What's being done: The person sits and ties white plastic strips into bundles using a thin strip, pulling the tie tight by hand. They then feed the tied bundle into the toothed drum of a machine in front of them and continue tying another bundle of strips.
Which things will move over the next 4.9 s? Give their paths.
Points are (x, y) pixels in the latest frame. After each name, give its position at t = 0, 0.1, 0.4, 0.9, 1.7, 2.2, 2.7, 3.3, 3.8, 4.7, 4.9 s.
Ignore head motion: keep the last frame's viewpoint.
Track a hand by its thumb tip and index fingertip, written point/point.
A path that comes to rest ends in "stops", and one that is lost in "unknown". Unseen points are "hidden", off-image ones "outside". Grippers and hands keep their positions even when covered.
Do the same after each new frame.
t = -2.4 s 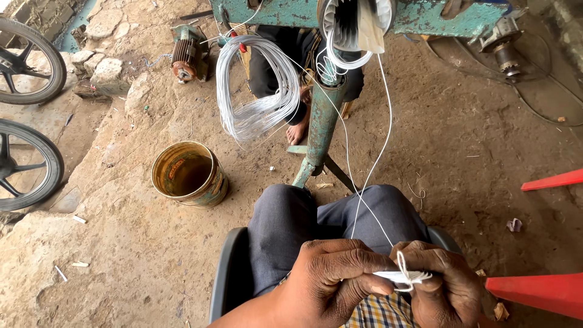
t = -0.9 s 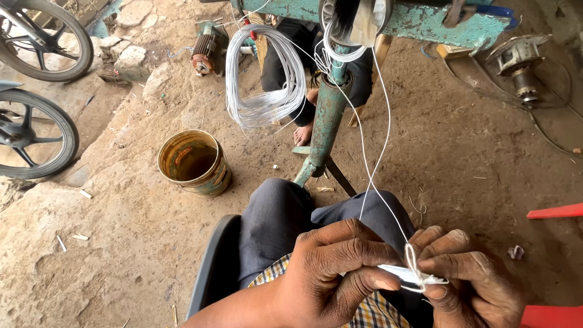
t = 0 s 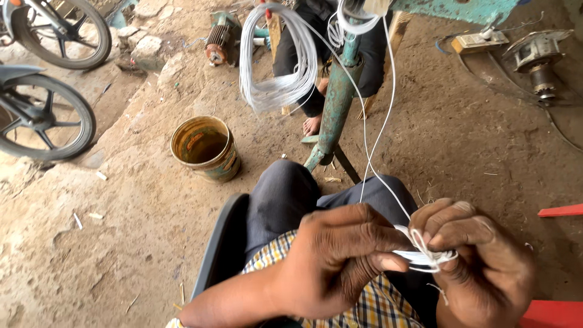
white wire coil bundle: (423, 259) (424, 265) (426, 253) (419, 255) (368, 226) (379, 226) (375, 225) (374, 200) (377, 159) (408, 158) (406, 156)
left hand: (401, 268)/(406, 254) (403, 277)/(407, 262) (404, 276)/(411, 255) (395, 267)/(396, 251) (368, 111)/(355, 75) (364, 24)/outside (359, 1)/(354, 0) (373, 194)/(381, 183) (389, 115)/(385, 114) (384, 81)/(399, 40) (384, 74)/(389, 34)
right hand: (443, 253)/(435, 240) (441, 256)/(440, 241) (442, 248)/(455, 228) (435, 255)/(434, 239) (426, 236)/(421, 208) (429, 230)/(423, 207) (427, 227)/(421, 203) (409, 192)/(405, 183) (429, 135)/(470, 110) (423, 80)/(424, 43) (422, 71)/(422, 35)

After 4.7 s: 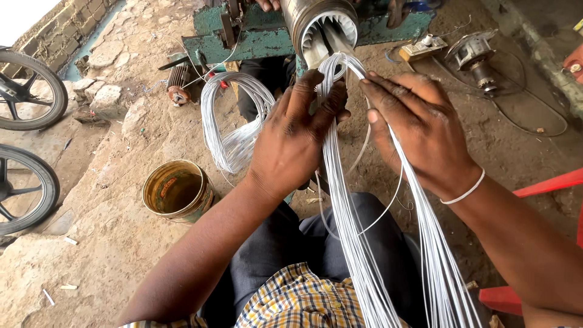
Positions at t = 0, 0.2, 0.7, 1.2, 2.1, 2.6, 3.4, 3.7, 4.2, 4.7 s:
white wire coil bundle: (373, 187) (372, 185) (368, 175) (368, 177) (363, 181) (379, 189) (381, 180) (373, 181) (372, 169) (366, 158)
left hand: (337, 118)/(343, 82) (336, 111)/(333, 77) (320, 97)/(320, 77) (316, 100)/(318, 82) (311, 117)/(309, 84) (313, 115)/(311, 94) (302, 135)/(308, 108) (317, 133)/(316, 81) (314, 132)/(315, 116) (307, 109)/(319, 87)
right hand: (372, 113)/(366, 81) (369, 105)/(362, 74) (357, 84)/(361, 77) (358, 100)/(353, 77) (356, 97)/(344, 83) (376, 107)/(361, 85) (383, 110)/(365, 90) (366, 101)/(366, 89) (384, 118)/(374, 98) (377, 98)/(362, 82)

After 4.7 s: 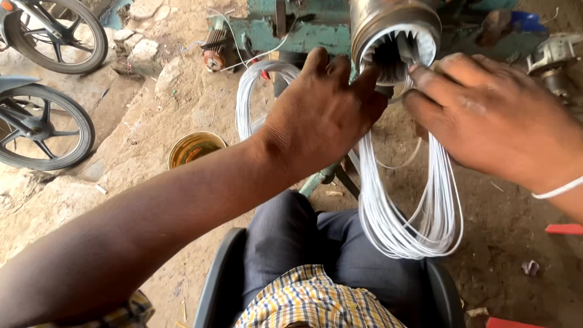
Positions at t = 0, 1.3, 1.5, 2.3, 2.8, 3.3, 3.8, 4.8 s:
white wire coil bundle: (408, 187) (381, 160) (383, 159) (397, 124) (392, 117) (389, 108) (393, 103) (389, 93)
left hand: (353, 120)/(371, 97) (338, 131)/(371, 122) (332, 158)/(367, 126) (362, 144)/(371, 120) (383, 132)/(377, 117) (357, 142)/(377, 114) (366, 115)/(377, 99) (368, 125)/(373, 112)
right hand: (437, 120)/(423, 99) (422, 141)/(414, 119) (422, 152)/(418, 127) (416, 155)/(419, 134) (411, 137)/(415, 117) (417, 127)/(413, 106) (415, 125)/(411, 106) (405, 115)/(406, 109)

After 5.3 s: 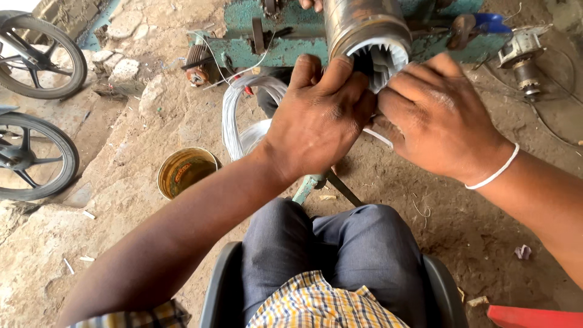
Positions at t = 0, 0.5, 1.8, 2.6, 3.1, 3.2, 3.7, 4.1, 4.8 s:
cylindrical metal motor stator: (368, 38) (368, 38) (364, 36) (370, 27) (370, 27) (370, 27) (370, 27) (370, 27) hidden
thin dark metal rods: hidden hidden hidden hidden (253, 16) (247, 5) outside (224, 137) (198, 267)
left hand: (363, 117)/(358, 100) (351, 120)/(353, 99) (343, 76)/(319, 43) (252, 4)/(256, 6) (230, 22)/(230, 17) (219, 6)/(226, 3) outside unknown
right hand: (391, 120)/(392, 111) (377, 111)/(380, 111) (379, 91)/(382, 60) (374, 198)/(376, 182) (360, 208)/(360, 197) (360, 207)/(359, 197) (355, 208)/(355, 201) (348, 213)/(351, 206) (361, 210)/(363, 200)

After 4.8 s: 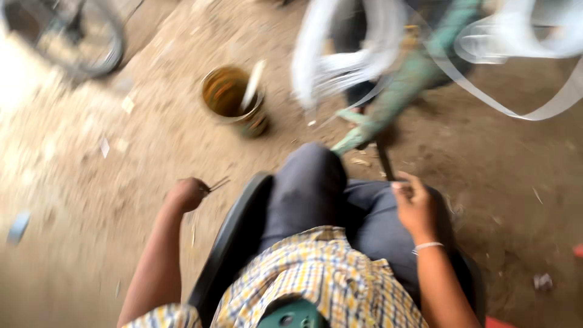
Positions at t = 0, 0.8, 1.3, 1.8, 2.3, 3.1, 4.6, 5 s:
white wire coil bundle: (537, 32) (537, 32) (537, 32) (537, 32) (537, 32) (537, 32) (516, 19) (508, 11)
thin dark metal rods: (217, 185) (219, 205) (220, 217) (219, 210) (219, 210) hidden hidden hidden
left hand: (207, 193)/(211, 191) (232, 301)/(233, 291) (217, 211)/(210, 203) (237, 246)/(240, 241) (249, 194)/(245, 184) (401, 211)/(409, 187) outside outside
right hand: (394, 185)/(400, 176) (427, 187)/(433, 179) (423, 193)/(430, 182) (433, 192)/(439, 180) (408, 186)/(410, 174) (390, 223)/(392, 172) (468, 75)/(477, 42) (449, 77)/(464, 47)

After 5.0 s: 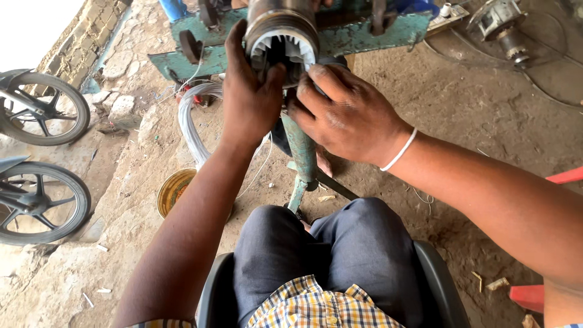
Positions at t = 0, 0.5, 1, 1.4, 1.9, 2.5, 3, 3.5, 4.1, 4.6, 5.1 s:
white wire coil bundle: (293, 77) (300, 74) (319, 71) (324, 64) (326, 67) (324, 81) (316, 80) (319, 79) (301, 79) stops
cylindrical metal motor stator: (282, 38) (279, 32) (292, 38) (298, 37) (303, 43) (299, 42) (292, 31) (299, 29) (292, 29) (302, 27) (267, 18)
teal metal swivel stand with rollers: (287, 42) (287, 42) (287, 42) (287, 42) (287, 42) (287, 42) (287, 42) (287, 42) (297, 26) (276, 46) (311, 79)
left hand: (269, 68)/(239, 21) (268, 61)/(247, 15) (297, 49)/(268, 7) (305, 48)/(270, 10) (303, 46)/(285, 27) (304, 49)/(277, 12) (307, 56)/(272, 6) (299, 46)/(270, 1) (195, 31)/(185, 32) (220, 81)/(196, 64) (361, 201)/(376, 163)
right hand: (302, 122)/(300, 100) (302, 114)/(306, 102) (332, 103)/(332, 91) (334, 104)/(334, 89) (332, 98)/(338, 88) (330, 103)/(341, 92) (333, 101)/(336, 84) (328, 91)/(335, 50) (340, 79)/outside (344, 72)/outside (317, 71)/(308, 14)

